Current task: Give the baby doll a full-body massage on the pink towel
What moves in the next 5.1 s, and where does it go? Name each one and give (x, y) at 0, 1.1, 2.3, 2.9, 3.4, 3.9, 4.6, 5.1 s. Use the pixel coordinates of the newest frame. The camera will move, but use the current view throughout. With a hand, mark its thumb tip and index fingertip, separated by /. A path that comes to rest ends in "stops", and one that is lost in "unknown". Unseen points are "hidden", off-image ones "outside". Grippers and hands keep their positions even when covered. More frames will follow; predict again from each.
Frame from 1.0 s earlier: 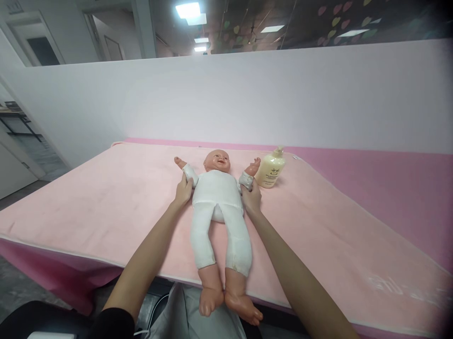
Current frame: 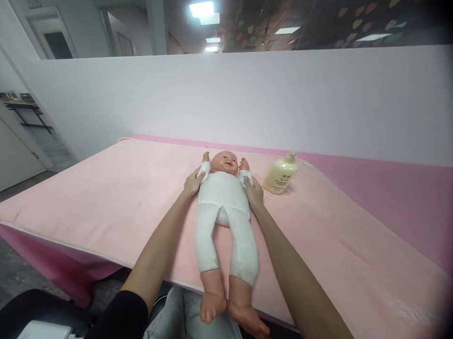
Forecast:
left hand: (205, 172)/(204, 165) (203, 178)/(201, 167) (203, 182)/(204, 181) (204, 171)/(203, 176) (205, 182)/(204, 170) (201, 186)/(200, 181) (200, 186)/(200, 181) (205, 174)/(202, 166)
right hand: (247, 178)/(244, 176) (252, 188)/(249, 184) (252, 191)/(251, 184) (246, 182)/(245, 189) (249, 193)/(249, 185) (250, 197)/(251, 193) (251, 196)/(250, 189) (250, 184)/(246, 185)

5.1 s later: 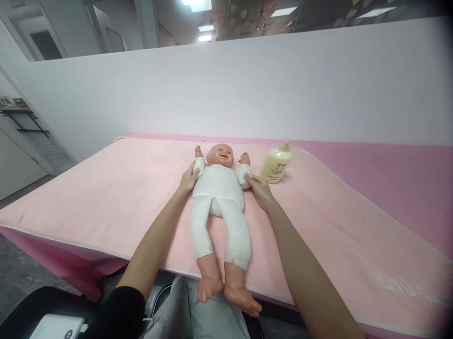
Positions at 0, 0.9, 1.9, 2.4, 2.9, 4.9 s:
left hand: (200, 169)/(198, 160) (200, 166)/(200, 174) (202, 175)/(200, 165) (197, 184)/(197, 181) (198, 168)/(197, 177) (199, 168)/(196, 177)
right hand: (245, 175)/(242, 177) (242, 172)/(245, 181) (244, 181)/(244, 177) (246, 189)/(247, 189) (245, 177)/(242, 177) (241, 174)/(241, 180)

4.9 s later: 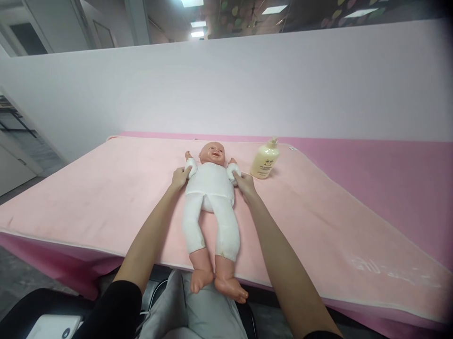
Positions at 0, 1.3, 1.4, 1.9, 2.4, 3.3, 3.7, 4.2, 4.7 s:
left hand: (191, 167)/(189, 175) (162, 169)/(154, 169) (159, 170)/(150, 169) (183, 176)/(187, 171) (185, 182)/(192, 179) stops
right hand: (231, 171)/(232, 177) (278, 176)/(274, 180) (281, 179)/(279, 183) (268, 174)/(265, 175) (229, 180)/(230, 185) stops

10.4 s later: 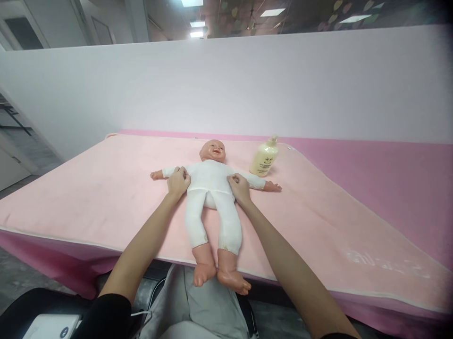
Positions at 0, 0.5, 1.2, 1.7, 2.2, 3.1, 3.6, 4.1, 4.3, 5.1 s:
right hand: (230, 177)/(230, 182) (243, 179)/(245, 177) (243, 179)/(243, 178) (240, 178)/(240, 177) (243, 176)/(242, 174) (253, 175)/(252, 173) (261, 177)/(259, 174) (250, 167)/(261, 163) (247, 166)/(255, 160) (253, 173)/(262, 169)

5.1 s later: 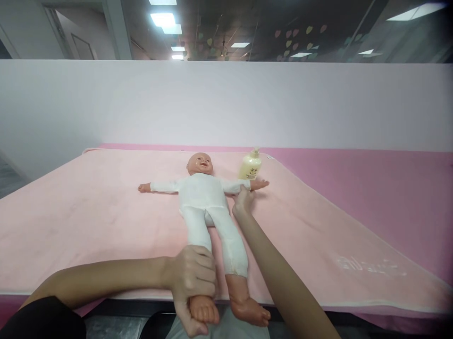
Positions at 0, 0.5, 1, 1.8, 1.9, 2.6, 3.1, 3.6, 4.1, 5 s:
left hand: (205, 336)/(203, 291) (195, 201)/(200, 200) (220, 325)/(221, 277) (223, 311)/(220, 277) (220, 289)/(219, 262) (198, 242)/(202, 229) (196, 219)/(202, 207) outside/(222, 286) (189, 188)/(193, 194) (194, 187)/(194, 192)
right hand: (241, 186)/(249, 181) (222, 189)/(220, 176) (242, 183)/(251, 180) (244, 186)/(249, 184) (246, 185)/(251, 183) (239, 181)/(244, 178) (227, 186)/(228, 178) unknown

